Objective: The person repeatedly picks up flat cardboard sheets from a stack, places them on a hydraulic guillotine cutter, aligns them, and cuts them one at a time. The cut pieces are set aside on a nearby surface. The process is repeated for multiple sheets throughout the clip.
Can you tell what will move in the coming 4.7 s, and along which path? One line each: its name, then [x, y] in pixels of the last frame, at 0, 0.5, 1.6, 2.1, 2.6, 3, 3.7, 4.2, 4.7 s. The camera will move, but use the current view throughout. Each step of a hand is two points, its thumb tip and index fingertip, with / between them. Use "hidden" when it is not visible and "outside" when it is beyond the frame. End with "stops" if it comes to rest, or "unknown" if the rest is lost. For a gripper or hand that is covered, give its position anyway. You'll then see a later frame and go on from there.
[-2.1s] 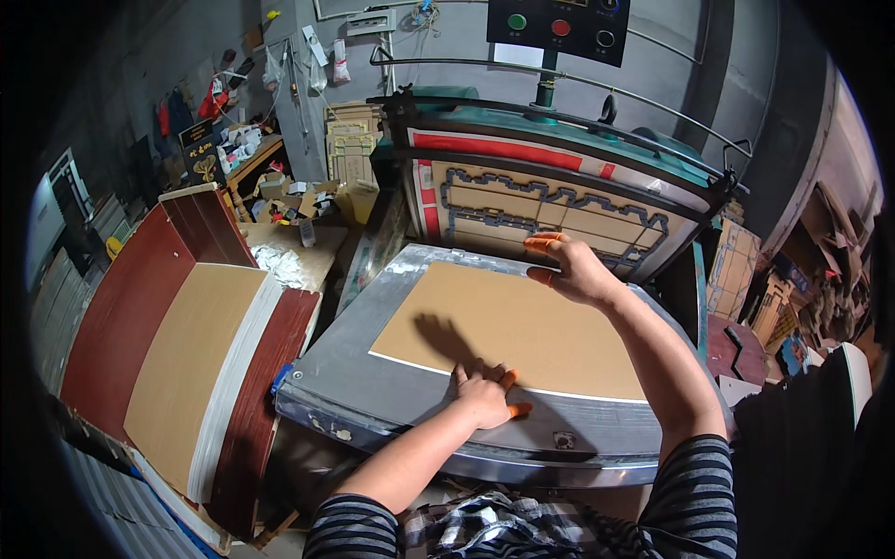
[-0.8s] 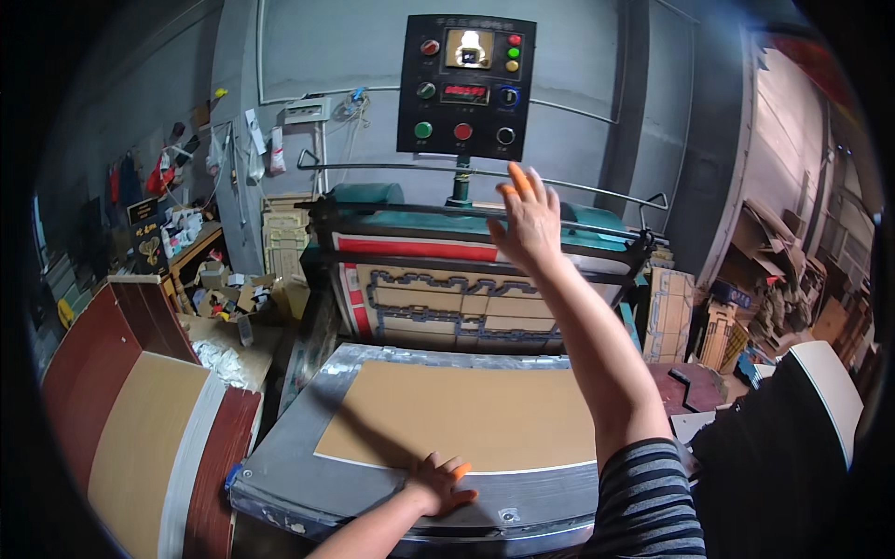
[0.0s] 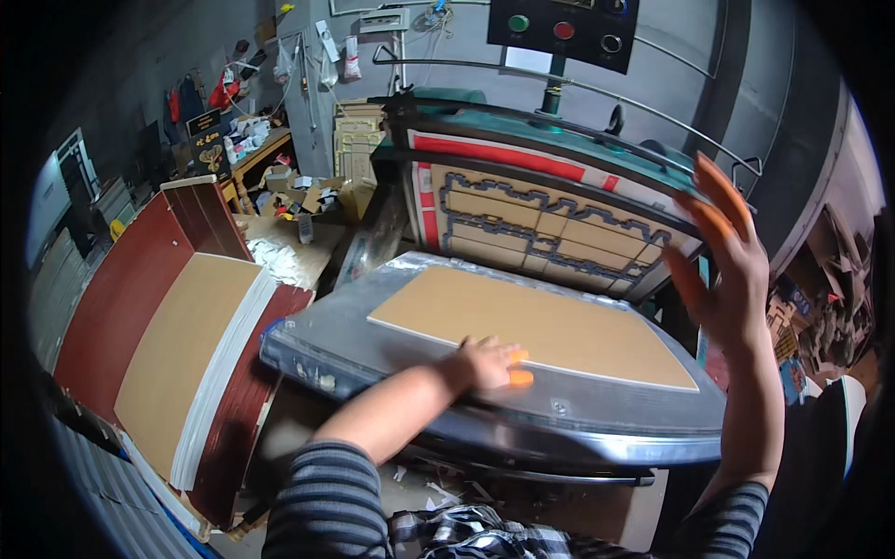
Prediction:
tan cardboard sheet: [524, 324] hidden hidden [527, 377] [426, 440] [113, 365] [171, 400] [161, 378] [162, 370]
left hand: [526, 378]/[521, 354] [579, 335]/[586, 315] [629, 343]/[641, 303] [440, 425]/[427, 380] [338, 433]/[352, 419] [77, 419]/[75, 389] [158, 474]/[151, 457] [181, 458]/[171, 443] [180, 434]/[170, 421]
right hand: [677, 245]/[684, 197] [731, 489]/[745, 473] [691, 533]/[701, 526] [618, 531]/[639, 513] [546, 476]/[543, 457] [233, 390]/[202, 361] [247, 384]/[243, 384] [225, 348]/[233, 342] [204, 372]/[217, 354]

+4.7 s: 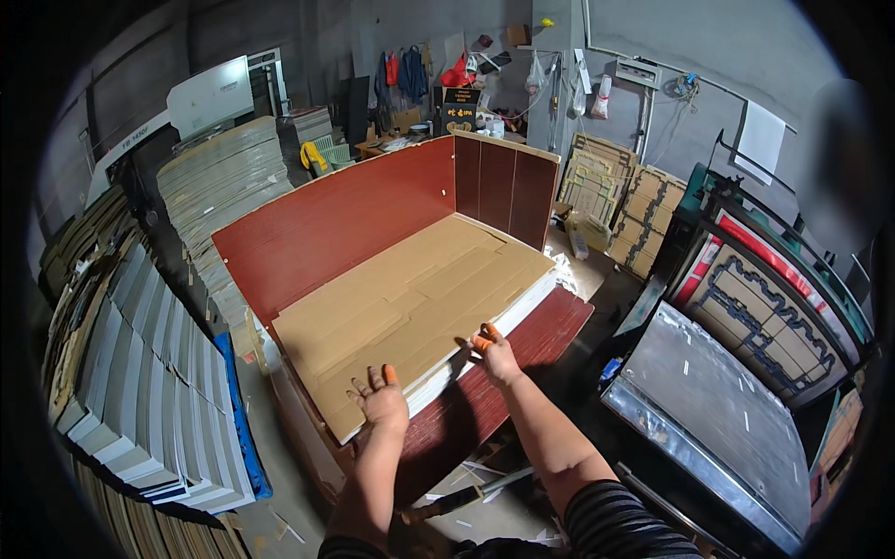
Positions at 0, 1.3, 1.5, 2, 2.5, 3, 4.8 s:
tan cardboard sheet: [413, 310] [601, 294] stops
tan cardboard sheet: hidden hidden hidden hidden [774, 421] [749, 410] [751, 404]
left hand: [391, 384]/[380, 364] [546, 309]/[543, 283] [623, 341]/[630, 320] [719, 371]/[728, 353] [715, 400]/[726, 368] [681, 414]/[685, 387] [735, 472]/[735, 443]

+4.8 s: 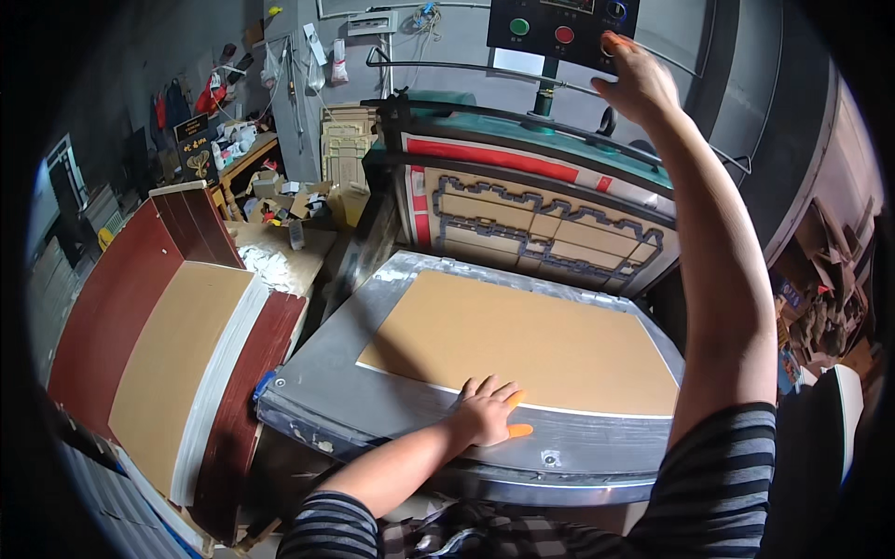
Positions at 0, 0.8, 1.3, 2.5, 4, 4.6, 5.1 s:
tan cardboard sheet: [517, 344] hidden hidden [532, 398] [120, 390] [180, 335] [180, 335]
left hand: [526, 432]/[517, 393] [592, 371]/[601, 357] [580, 427]/[589, 409] [425, 463]/[415, 410] [176, 463]/[169, 450] unknown
right hand: [600, 79]/[605, 41] [650, 517]/[667, 499] [637, 487]/[647, 473] [591, 498]/[617, 469] [252, 479]/[238, 466] [811, 440]/[840, 420] unknown

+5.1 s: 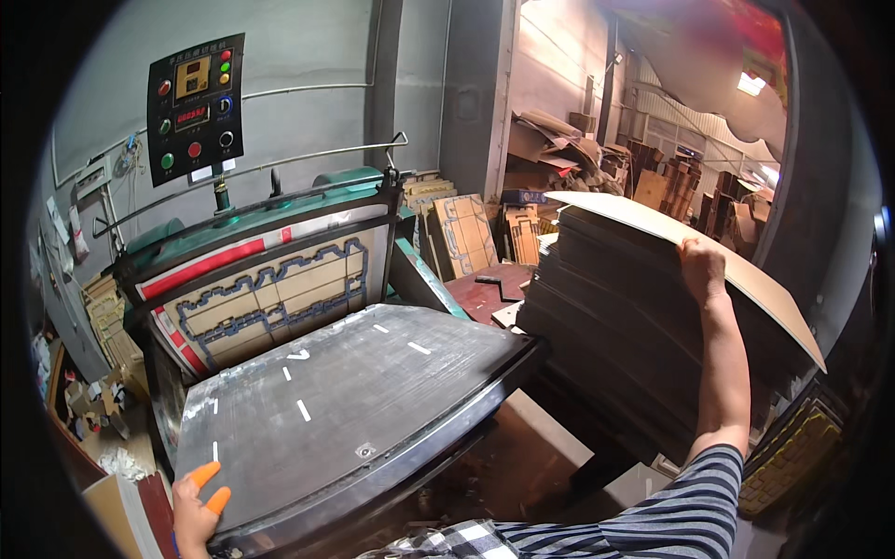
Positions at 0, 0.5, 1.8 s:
tan cardboard sheet: [706, 254] [289, 359] [287, 392]
left hand: [226, 497]/[212, 471] [240, 471]/[195, 436] [315, 461]/[296, 437]
right hand: [677, 250]/[686, 249] [436, 383]/[412, 362] [320, 430]/[316, 411]

